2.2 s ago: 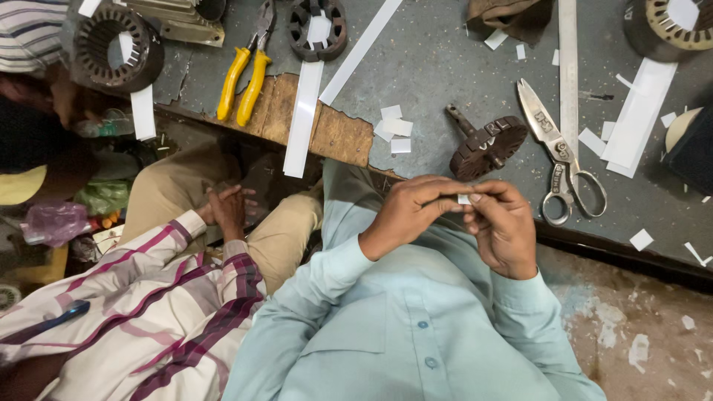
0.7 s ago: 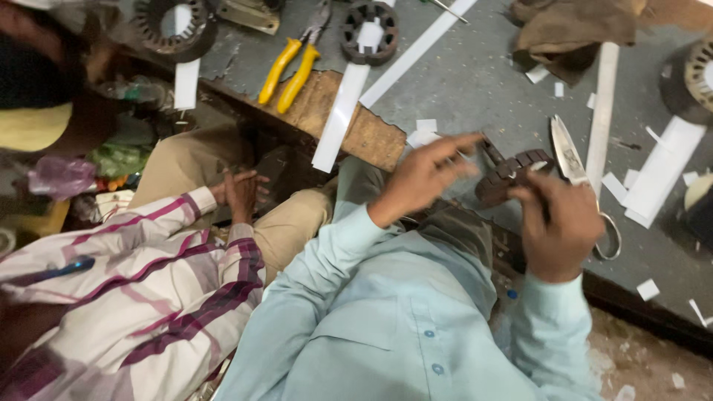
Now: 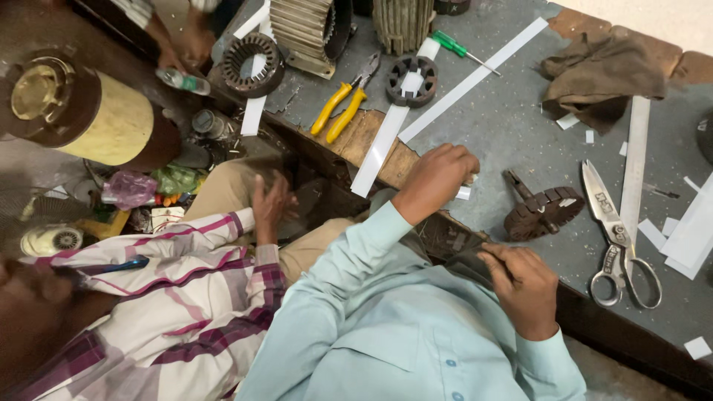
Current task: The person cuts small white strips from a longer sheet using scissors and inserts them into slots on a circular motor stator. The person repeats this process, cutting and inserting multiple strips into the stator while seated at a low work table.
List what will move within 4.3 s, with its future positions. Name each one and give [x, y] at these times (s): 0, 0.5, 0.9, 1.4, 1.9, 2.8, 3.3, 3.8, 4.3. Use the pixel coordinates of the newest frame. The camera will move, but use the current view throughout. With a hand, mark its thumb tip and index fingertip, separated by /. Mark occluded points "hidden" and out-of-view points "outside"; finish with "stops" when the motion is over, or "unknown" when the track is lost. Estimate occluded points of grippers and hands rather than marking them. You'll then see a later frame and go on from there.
small white insulation piece: [472, 178] [502, 244] [504, 258] [534, 220] [547, 210] hidden hidden hidden hidden
small white insulation piece: [462, 193] [462, 193] [462, 193] [462, 193] [462, 193] [462, 193] [474, 201] [508, 248] [511, 250]
left hand: [468, 177]/[471, 172] [490, 243]/[497, 232] [500, 254]/[513, 246] [512, 234]/[507, 199] [527, 225]/[533, 195] [451, 195]/[463, 183] [472, 206]/[472, 191] [501, 244]/[508, 236] [502, 246]/[506, 239]
right hand: [483, 254]/[488, 247] [496, 254]/[498, 244] [517, 259]/[521, 250] [539, 229]/[544, 225] [551, 210]/[570, 195] [493, 253]/[498, 243] [500, 251]/[507, 244] [515, 254]/[515, 243] [513, 260]/[515, 247]

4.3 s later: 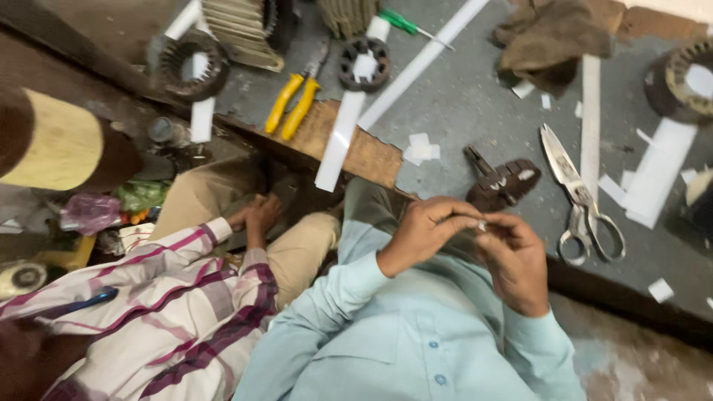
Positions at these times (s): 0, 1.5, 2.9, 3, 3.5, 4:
small white insulation piece: [481, 225] [504, 188] hidden hidden hidden hidden
small white insulation piece: hidden hidden [469, 214] [476, 219] [483, 235] [490, 198]
left hand: [473, 222]/[476, 214] [485, 206]/[491, 175] [459, 217]/[464, 202] [467, 222]/[472, 206] [474, 241]/[487, 227] [476, 218]/[462, 179]
right hand: [486, 234]/[486, 220] [500, 190]/[514, 177] [472, 228]/[477, 221] [478, 228]/[478, 221] [496, 234]/[500, 227] [498, 208]/[503, 204]

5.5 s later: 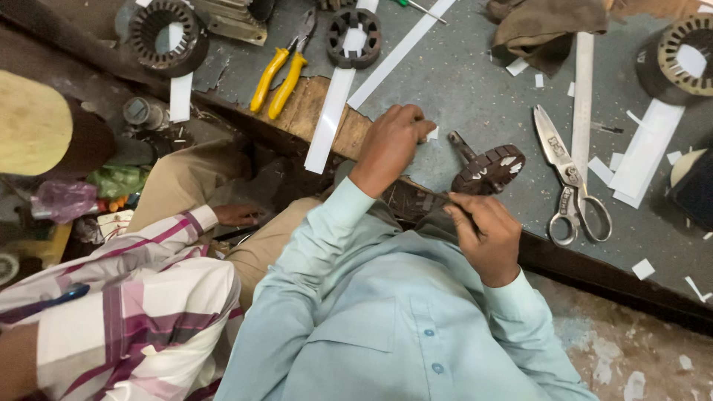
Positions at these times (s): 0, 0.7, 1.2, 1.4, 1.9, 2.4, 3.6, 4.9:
small white insulation piece: hidden [465, 216] [465, 221] [474, 196] hidden hidden hidden hidden
small white insulation piece: hidden [413, 117] [413, 117] [413, 117] [413, 117] [413, 117] [418, 115] [465, 222]
left hand: [419, 136]/[431, 127] [458, 213]/[464, 206] [459, 219]/[461, 207] [463, 204]/[457, 171] [479, 183]/[483, 153] [482, 183]/[486, 154] [417, 121]/[417, 105] [458, 218]/[460, 211]
right hand: [449, 205]/[454, 196] [473, 223]/[471, 212] [468, 229]/[471, 218] [482, 206]/[489, 199] [496, 180]/[501, 171] [502, 159]/[509, 146] [430, 229]/[434, 221] [467, 232]/[471, 217]

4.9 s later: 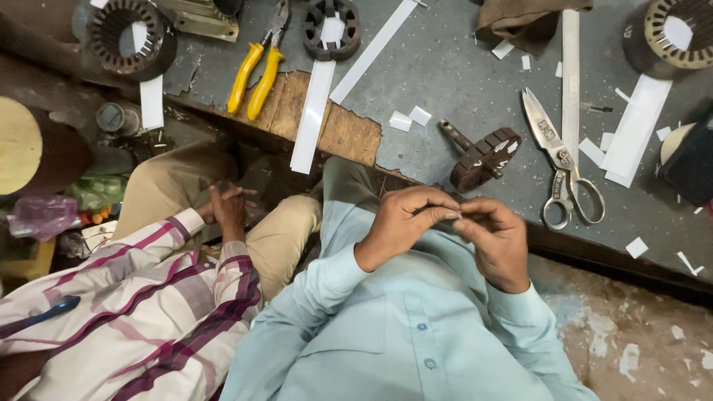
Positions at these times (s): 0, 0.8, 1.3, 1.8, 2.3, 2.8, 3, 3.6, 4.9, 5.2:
left hand: [451, 210]/[453, 203] [470, 180]/[469, 146] [462, 178]/[461, 145] [416, 131]/[405, 115] [400, 124]/[400, 107] [442, 213]/[442, 189] [442, 207]/[448, 196] [448, 211]/[451, 202] [467, 174]/[471, 144] [468, 174]/[473, 144]
right hand: [461, 223]/[464, 208] [487, 157]/[501, 136] [489, 158]/[498, 140] [419, 226]/[421, 218] [429, 226]/[430, 217] [462, 211]/[456, 204] [459, 211]/[456, 202] [463, 221]/[461, 207] [484, 155]/[500, 135] [487, 150]/[497, 138]

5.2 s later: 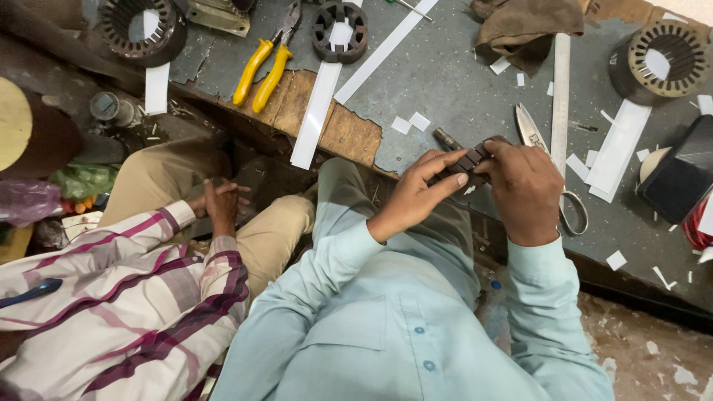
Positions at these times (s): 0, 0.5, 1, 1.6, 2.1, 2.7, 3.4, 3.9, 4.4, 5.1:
dark slotted rotor with shaft: [472, 163] [475, 169] [475, 169] [475, 169] [470, 165] [462, 165] [469, 171] [465, 103] [486, 65] [486, 65]
large steel scissors: [547, 166] [547, 166] [547, 166] [547, 166] [547, 166] [547, 166] [547, 166] [547, 166] [551, 173] [564, 240]
long white insulation strip: [388, 48] [388, 48] [388, 48] [388, 48] [388, 48] [388, 48] [388, 48] [405, 27] [419, 16] [567, 145]
small white insulation piece: [401, 125] [406, 128] [443, 208] [451, 214] [472, 170] hidden hidden hidden hidden hidden
left hand: [463, 179]/[469, 150] [397, 140]/[403, 133] [433, 212]/[436, 198] [442, 211]/[446, 203] [458, 188]/[453, 161] [460, 182]/[463, 152] [418, 121]/[416, 116] [358, 81]/[360, 65] [357, 96]/[354, 96] [433, 199]/[434, 203]
right hand: [482, 156]/[492, 146] [439, 218]/[444, 212] [449, 219]/[451, 212] [458, 222]/[458, 210] [476, 176]/[481, 172] [481, 161]/[490, 143] [439, 204]/[496, 142] [435, 125]/[491, 71] [538, 207]/[544, 199] [543, 271]/[529, 257]

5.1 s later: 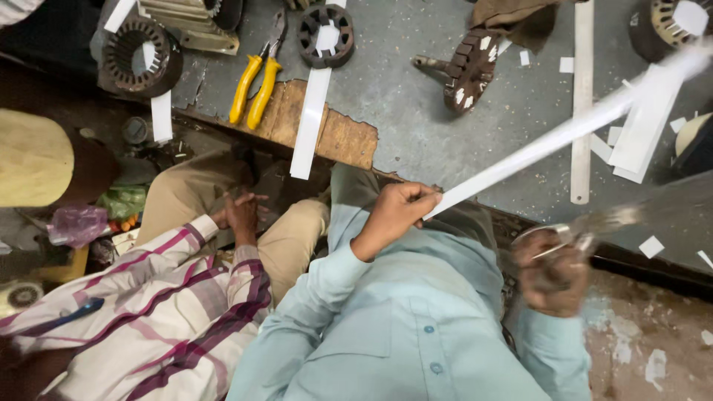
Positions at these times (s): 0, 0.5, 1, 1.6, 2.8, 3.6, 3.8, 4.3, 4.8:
large steel scissors: [585, 231] [542, 213] [577, 173] [574, 140] outside [655, 154] [653, 167] [470, 237] [453, 239]
long white insulation strip: [568, 133] [584, 180] [653, 142] [586, 124] [572, 120] stops
shorter white insulation strip: hidden hidden hidden hidden outside [536, 175] [529, 177] [504, 168] [485, 171]
small white insulation piece: hidden [446, 237] [436, 209] [443, 221] [447, 216] [451, 191] [452, 194] [439, 189] [432, 194]
left hand: [439, 197]/[442, 200] [445, 221]/[451, 228] [424, 209]/[429, 201] [432, 218]/[438, 212] [436, 213]/[442, 205] [438, 194]/[443, 189] [436, 197]/[441, 193] [428, 193]/[431, 192] [425, 198]/[425, 197]
right hand: [563, 265]/[548, 250] [473, 221]/[482, 220] [504, 185]/[512, 191] [546, 188]/[569, 185] outside [605, 166]/[608, 158] [598, 174]/[599, 174] [460, 283]/[465, 273] [451, 279]/[457, 283]

